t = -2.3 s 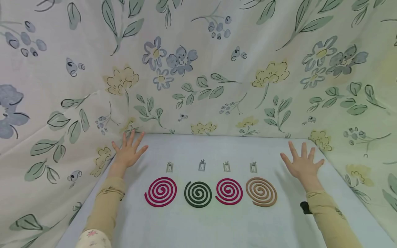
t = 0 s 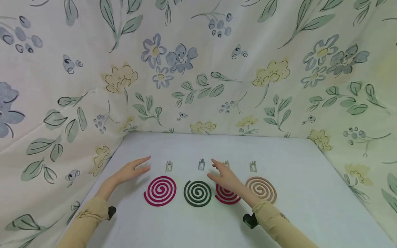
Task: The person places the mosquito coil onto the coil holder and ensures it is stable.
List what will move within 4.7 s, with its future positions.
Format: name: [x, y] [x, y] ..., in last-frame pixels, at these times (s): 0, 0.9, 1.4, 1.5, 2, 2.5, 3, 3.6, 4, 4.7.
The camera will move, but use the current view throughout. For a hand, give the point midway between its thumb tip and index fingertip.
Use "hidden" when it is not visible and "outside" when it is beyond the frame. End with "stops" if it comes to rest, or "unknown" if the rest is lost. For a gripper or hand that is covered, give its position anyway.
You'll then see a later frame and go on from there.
magenta mosquito coil: [161, 191] [161, 191] [161, 191] [161, 191] [161, 190] [161, 189] [162, 185] [165, 178] [167, 172] [170, 161]
left hand: [148, 163] [150, 181] [151, 183] [151, 183] [153, 185] [153, 184] [152, 180] [153, 175] [153, 169] [156, 163]
right hand: [210, 168] [186, 179] [175, 187] [174, 189] [172, 194] [171, 191] [171, 184] [177, 177] [180, 172] [182, 164]

